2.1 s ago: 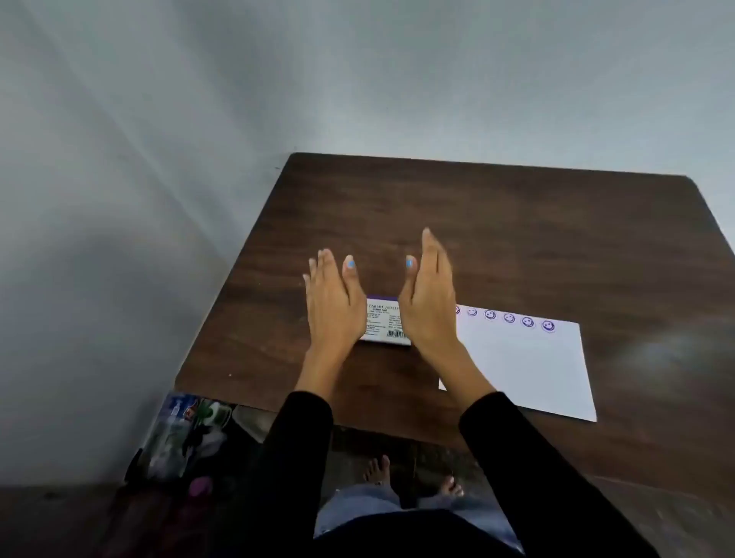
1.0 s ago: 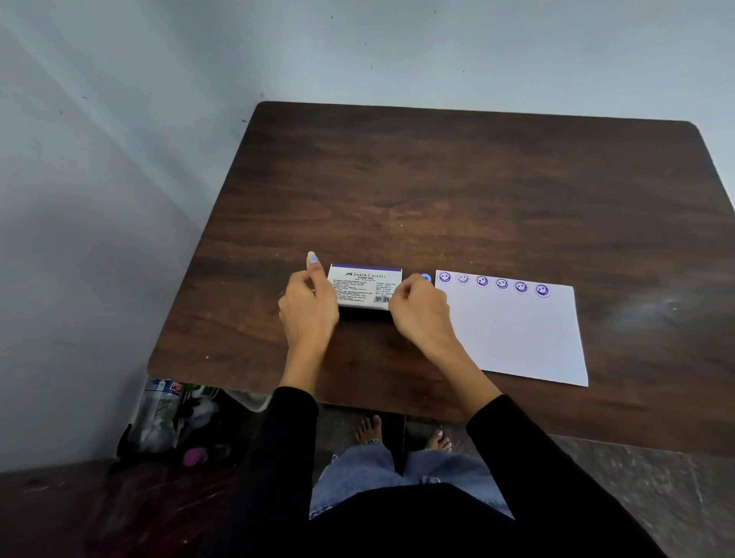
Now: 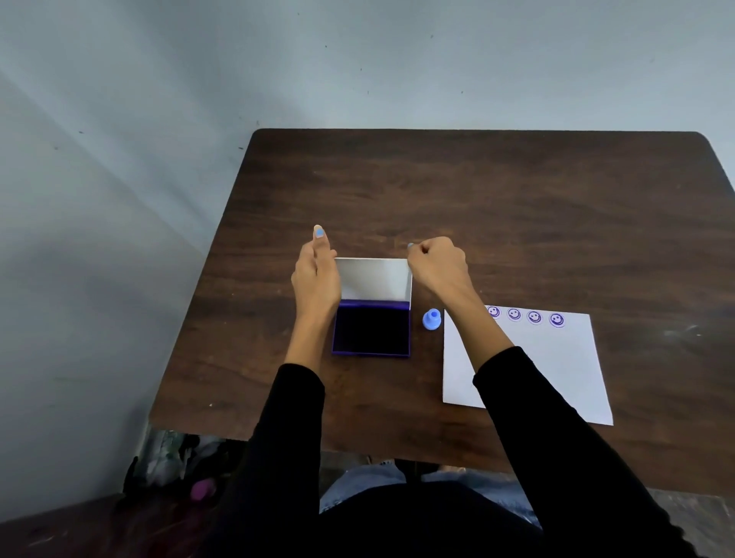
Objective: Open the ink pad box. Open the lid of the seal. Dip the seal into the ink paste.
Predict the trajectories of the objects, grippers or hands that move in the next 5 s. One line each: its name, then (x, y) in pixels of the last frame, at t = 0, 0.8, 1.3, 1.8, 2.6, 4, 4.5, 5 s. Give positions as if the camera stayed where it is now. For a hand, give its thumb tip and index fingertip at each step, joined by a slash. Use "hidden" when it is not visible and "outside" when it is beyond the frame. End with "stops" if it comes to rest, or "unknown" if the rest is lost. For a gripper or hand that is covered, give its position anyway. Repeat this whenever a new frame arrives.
small blue seal stamp: (432, 318) (432, 318) (432, 318) (434, 320) (439, 316) (468, 273) (422, 295) (372, 334)
left hand: (317, 229)/(325, 238) (318, 227)/(329, 242) (385, 282)/(380, 271) (424, 339)/(408, 307) (438, 322)/(422, 312) (435, 339)/(368, 288) (413, 369)/(328, 316) (394, 362)/(326, 321)
right hand: (416, 245)/(422, 270) (418, 256)/(417, 272) (434, 289)/(438, 272) (433, 318)/(431, 311) (426, 307)/(441, 309) (470, 275)/(461, 270) (427, 291)/(420, 289) (376, 335)/(372, 317)

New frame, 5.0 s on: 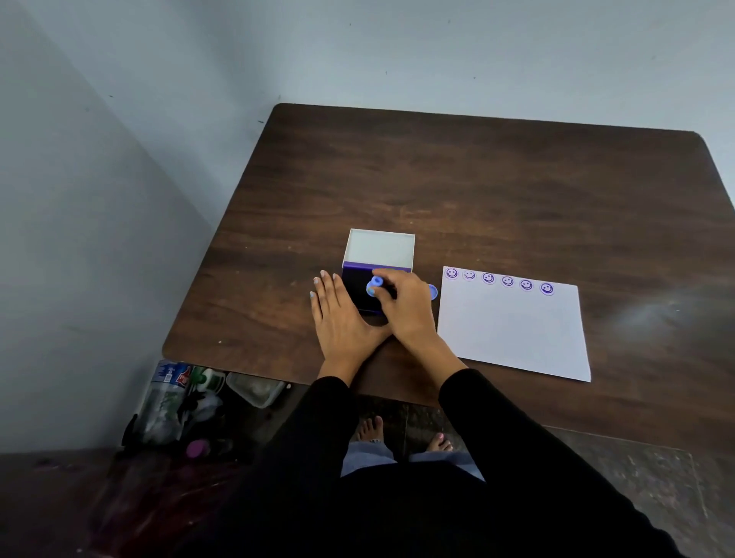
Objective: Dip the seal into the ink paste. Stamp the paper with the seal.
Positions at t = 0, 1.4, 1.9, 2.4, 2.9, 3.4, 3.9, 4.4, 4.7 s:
small blue seal stamp: (374, 285) (360, 290) (360, 288) (361, 288) (361, 287) (493, 242) (574, 270) (586, 289) (579, 289)
left hand: (392, 313)/(331, 275) (371, 309)/(335, 276) (373, 310)/(333, 275) (373, 310)/(334, 275) (376, 310)/(333, 273) (437, 293)/(430, 273) (479, 317)/(453, 257) (474, 325)/(450, 262) (474, 324)/(450, 262)
right hand: (377, 287)/(375, 272) (360, 293)/(360, 278) (358, 290)/(363, 279) (359, 291)/(364, 277) (361, 289)/(362, 277) (493, 240)/(500, 235) (578, 269)/(579, 268) (592, 287)/(592, 286) (580, 288)/(590, 282)

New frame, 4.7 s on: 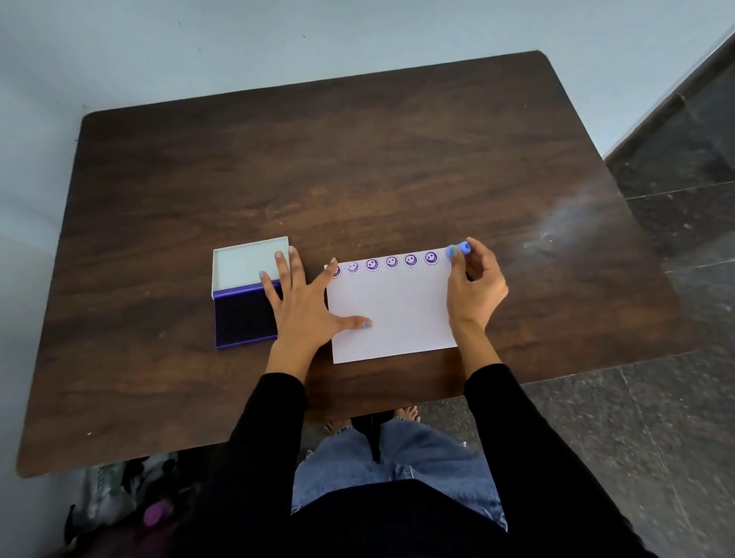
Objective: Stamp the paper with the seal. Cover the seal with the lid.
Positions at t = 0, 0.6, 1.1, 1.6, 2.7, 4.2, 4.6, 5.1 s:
small blue seal stamp: (458, 250) (453, 253) (453, 252) (452, 251) (483, 241) (308, 243) (288, 264) (284, 267)
round blue seal lid: hidden hidden hidden hidden hidden (295, 274) (282, 281) (277, 279)
left hand: (369, 316)/(331, 257) (368, 316)/(330, 256) (369, 317)/(330, 257) (369, 318)/(330, 258) (368, 319)/(328, 254) (304, 280)/(285, 264) (288, 285)/(270, 273) (283, 284)/(264, 267)
right hand: (458, 249)/(467, 240) (450, 256)/(458, 243) (446, 255)/(454, 247) (446, 253)/(455, 247) (476, 237)/(486, 237) (306, 245)/(307, 237) (283, 265)/(285, 255) (280, 270)/(281, 255)

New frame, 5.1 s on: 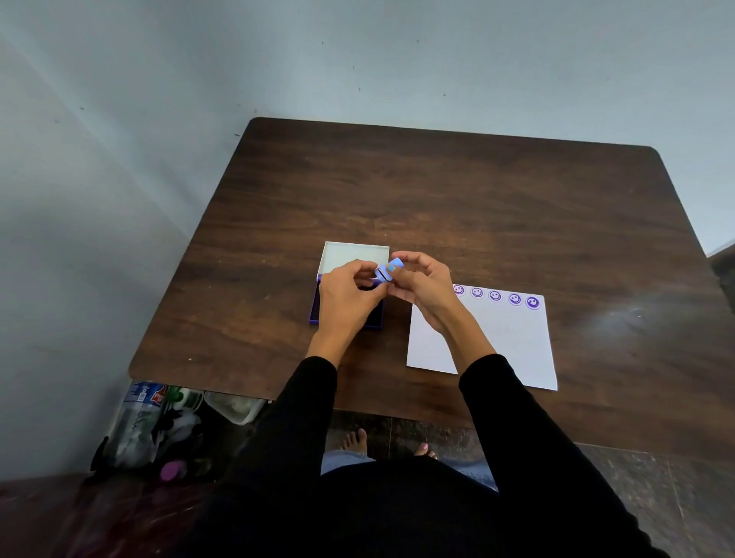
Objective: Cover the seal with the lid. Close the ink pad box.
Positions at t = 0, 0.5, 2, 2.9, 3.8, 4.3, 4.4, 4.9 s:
purple ink pad box with white lid: (351, 283) (351, 283) (351, 283) (349, 282) (344, 310) stops
small blue seal stamp: (390, 268) (390, 270) (402, 293) (402, 293) hidden hidden hidden hidden
round blue seal lid: (380, 276) (383, 275) (401, 298) (401, 298) hidden hidden hidden hidden
left hand: (389, 281)/(375, 263) (386, 280)/(374, 264) (322, 231)/(317, 240) (310, 212)/(321, 244) (305, 248)/(307, 276) (311, 272)/(307, 296) (311, 274)/(306, 297) (317, 277)/(307, 300)
right hand: (388, 269)/(389, 258) (387, 272)/(387, 263) (403, 252)/(396, 246) (385, 236)/(393, 235) (374, 295)/(381, 293) (378, 321)/(382, 315) (375, 323)/(382, 315) (379, 328)/(386, 322)

